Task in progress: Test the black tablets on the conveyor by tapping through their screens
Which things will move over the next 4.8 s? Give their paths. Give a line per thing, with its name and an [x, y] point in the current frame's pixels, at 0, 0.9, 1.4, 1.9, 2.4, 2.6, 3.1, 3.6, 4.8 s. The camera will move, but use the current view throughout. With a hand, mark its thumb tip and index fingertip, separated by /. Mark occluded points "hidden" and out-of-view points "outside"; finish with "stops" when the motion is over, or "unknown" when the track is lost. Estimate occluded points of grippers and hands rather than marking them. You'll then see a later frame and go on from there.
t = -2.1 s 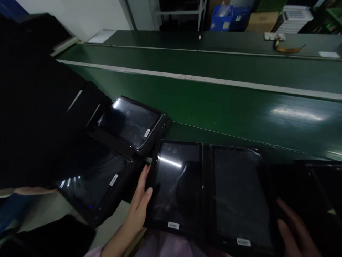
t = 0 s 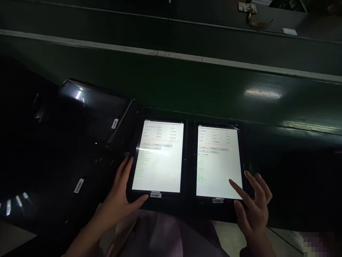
left hand: [144, 186]/[129, 156] [137, 177]/[133, 154] [136, 180]/[134, 155] [137, 178]/[134, 155] [131, 158]/[130, 148] [131, 156]/[132, 149] [132, 156]/[133, 152] [134, 157]/[134, 154] [138, 151]/[134, 132]
right hand: [234, 194]/[231, 180] [221, 200]/[209, 196] [228, 200]/[211, 194] [221, 196]/[209, 196] [238, 155]/[229, 153] [236, 157]/[226, 154] [239, 157]/[229, 154] [216, 173]/[207, 167] [221, 160]/[211, 152]

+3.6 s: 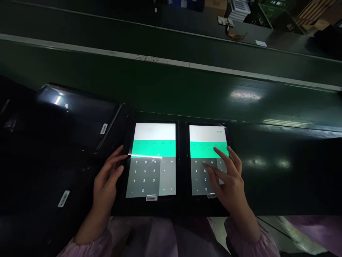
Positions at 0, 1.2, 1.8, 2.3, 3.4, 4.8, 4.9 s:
left hand: [125, 161]/[126, 158] [130, 155]/[125, 136] [131, 142]/[135, 129] [139, 154]/[134, 128] [137, 154]/[135, 129] [135, 144]/[135, 128] [134, 140]/[135, 125]
right hand: [208, 169]/[199, 164] [211, 156]/[202, 150] [171, 153]/[166, 150] [153, 165]/[145, 161] [171, 153]/[165, 148] [210, 144]/[205, 138] [220, 145]/[217, 137]

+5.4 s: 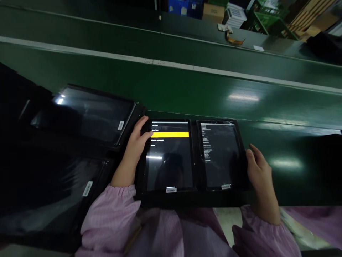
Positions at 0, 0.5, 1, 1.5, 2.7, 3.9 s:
right hand: [247, 148]/[246, 146] [210, 170]/[202, 163] [231, 156]/[221, 154] [218, 141]/[214, 135] [232, 135]/[225, 134] [227, 143]/[218, 140]

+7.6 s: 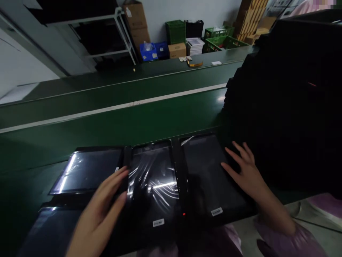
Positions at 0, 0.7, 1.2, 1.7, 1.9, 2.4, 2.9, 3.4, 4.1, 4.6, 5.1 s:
black tray holding two tablets: [182, 180] [172, 184] [186, 174] [178, 177] [179, 177] [184, 177] [181, 175] [182, 175] [182, 175] [185, 175] [186, 175]
left hand: [124, 191]/[126, 170] [168, 143]/[166, 137] [118, 204]/[118, 192] [128, 210]/[116, 193] [135, 218]/[113, 196] [136, 196]/[112, 183] [128, 207]/[112, 190] [134, 221]/[112, 194] [136, 218]/[112, 192] [144, 203]/[113, 185] [138, 213]/[114, 188]
right hand: [221, 161]/[222, 149] [217, 145]/[218, 140] unknown

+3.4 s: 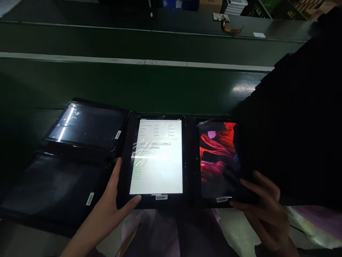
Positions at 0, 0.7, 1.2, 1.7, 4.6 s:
left hand: [134, 189]/[113, 157] [136, 186]/[113, 156] [147, 176]/[116, 150] [140, 183]/[117, 153] [121, 151]/[129, 147]
right hand: [245, 203]/[229, 203] [243, 199]/[227, 197] [245, 187]/[229, 178] [239, 194]/[223, 191] [238, 152]/[228, 146]

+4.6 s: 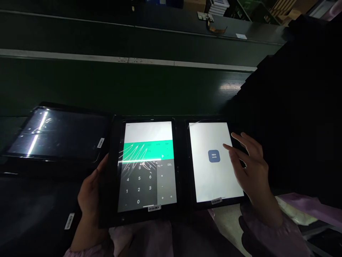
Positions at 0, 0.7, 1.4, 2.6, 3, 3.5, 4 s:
black tray holding two tablets: [183, 163] [181, 162] [175, 166] [171, 164] [175, 167] [181, 168] [185, 168]
left hand: [104, 162]/[114, 156] [100, 163]/[111, 150] [103, 165]/[110, 145] [117, 156]/[111, 132] [117, 154]/[112, 133] [105, 147]/[115, 139] [108, 146]/[115, 142]
right hand: [229, 152]/[219, 146] [157, 174]/[157, 152] [161, 161]/[154, 149] [158, 158]/[153, 148] [209, 156]/[201, 150] [230, 154]/[219, 148] [237, 156]/[225, 148]

